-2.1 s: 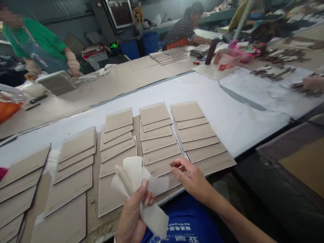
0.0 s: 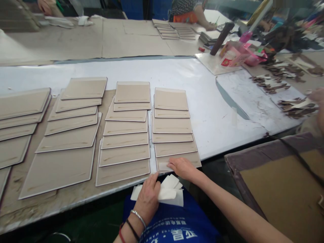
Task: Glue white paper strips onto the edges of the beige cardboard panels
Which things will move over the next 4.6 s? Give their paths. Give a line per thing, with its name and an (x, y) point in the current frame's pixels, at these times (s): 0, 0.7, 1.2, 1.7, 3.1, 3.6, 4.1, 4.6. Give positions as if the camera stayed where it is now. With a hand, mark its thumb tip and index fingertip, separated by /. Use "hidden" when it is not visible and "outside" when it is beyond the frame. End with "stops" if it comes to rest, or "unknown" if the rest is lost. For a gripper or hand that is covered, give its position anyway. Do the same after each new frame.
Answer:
right hand: (169, 164)/(171, 167) (168, 163)/(169, 165) (168, 163)/(169, 165) (167, 164)/(169, 165) (199, 160)/(200, 159) (199, 160)/(200, 160) (199, 160)/(200, 161) (203, 159)/(205, 163)

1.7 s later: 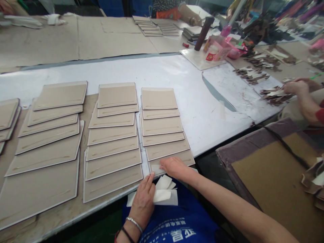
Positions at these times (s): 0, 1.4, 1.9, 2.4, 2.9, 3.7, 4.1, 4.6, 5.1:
right hand: (160, 167)/(162, 167) (192, 157)/(193, 157) (192, 157)/(193, 157) (192, 157)/(194, 158) (195, 156)/(198, 159) (195, 158)/(196, 160) stops

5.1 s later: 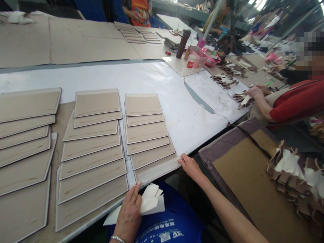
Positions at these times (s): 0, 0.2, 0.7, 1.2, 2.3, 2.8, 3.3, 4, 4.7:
bundle of white paper strips: (146, 204) (145, 203) (145, 202) (145, 202) hidden hidden (139, 183) (142, 193) (153, 216)
white paper strip: (158, 171) (158, 171) (158, 171) (158, 171) (178, 152) (196, 136) (193, 133) stops
white paper strip: hidden hidden hidden hidden hidden hidden hidden (145, 175) (161, 179)
right hand: (179, 160)/(181, 162) (179, 160)/(181, 162) (180, 159)/(182, 162) (179, 160)/(181, 162) (200, 146)/(203, 150) (212, 129)/(210, 130) (185, 145)/(183, 148) (144, 174)/(149, 176) (155, 170)/(159, 174)

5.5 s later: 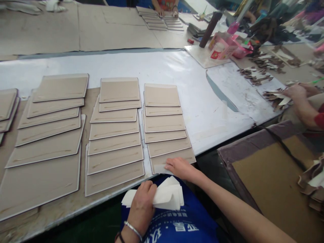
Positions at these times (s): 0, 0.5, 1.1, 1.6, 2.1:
bundle of white paper strips: (160, 196) (160, 191) (160, 189) stops
left hand: (151, 194)/(158, 194) (148, 187)/(156, 184) (147, 186)/(155, 184) (149, 185)/(155, 185) (146, 186)/(153, 187)
right hand: (166, 166)/(168, 170) (164, 162)/(166, 164) (164, 162)/(165, 163) (179, 161)/(182, 161) (188, 156)/(190, 155)

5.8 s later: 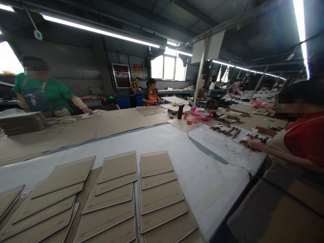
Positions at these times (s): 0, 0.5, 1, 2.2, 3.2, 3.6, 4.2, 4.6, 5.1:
white paper strip: hidden outside outside (168, 238) (167, 238) (170, 236) stops

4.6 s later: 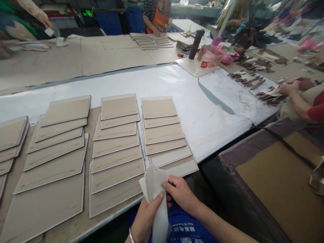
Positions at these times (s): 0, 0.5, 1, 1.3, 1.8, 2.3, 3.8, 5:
bundle of white paper strips: (156, 199) (153, 187) (158, 187) (159, 183) (154, 170) (156, 168) (155, 169) (155, 167)
white paper strip: (161, 189) (163, 186) (176, 176) (166, 147) (165, 147) (166, 147) (163, 147) (163, 147)
left hand: (165, 193)/(167, 195) (162, 183)/(157, 176) (167, 187)/(166, 197) (151, 185)/(156, 185) (146, 167)/(151, 165) (148, 165)/(152, 163) (149, 165)/(151, 166) (148, 166)/(152, 166)
right hand: (161, 183)/(166, 191) (163, 178)/(167, 185) (171, 155)/(170, 160) (157, 148)/(163, 151) (154, 148)/(157, 149) (154, 148)/(156, 148) (178, 142)/(180, 141) (171, 152)/(172, 143)

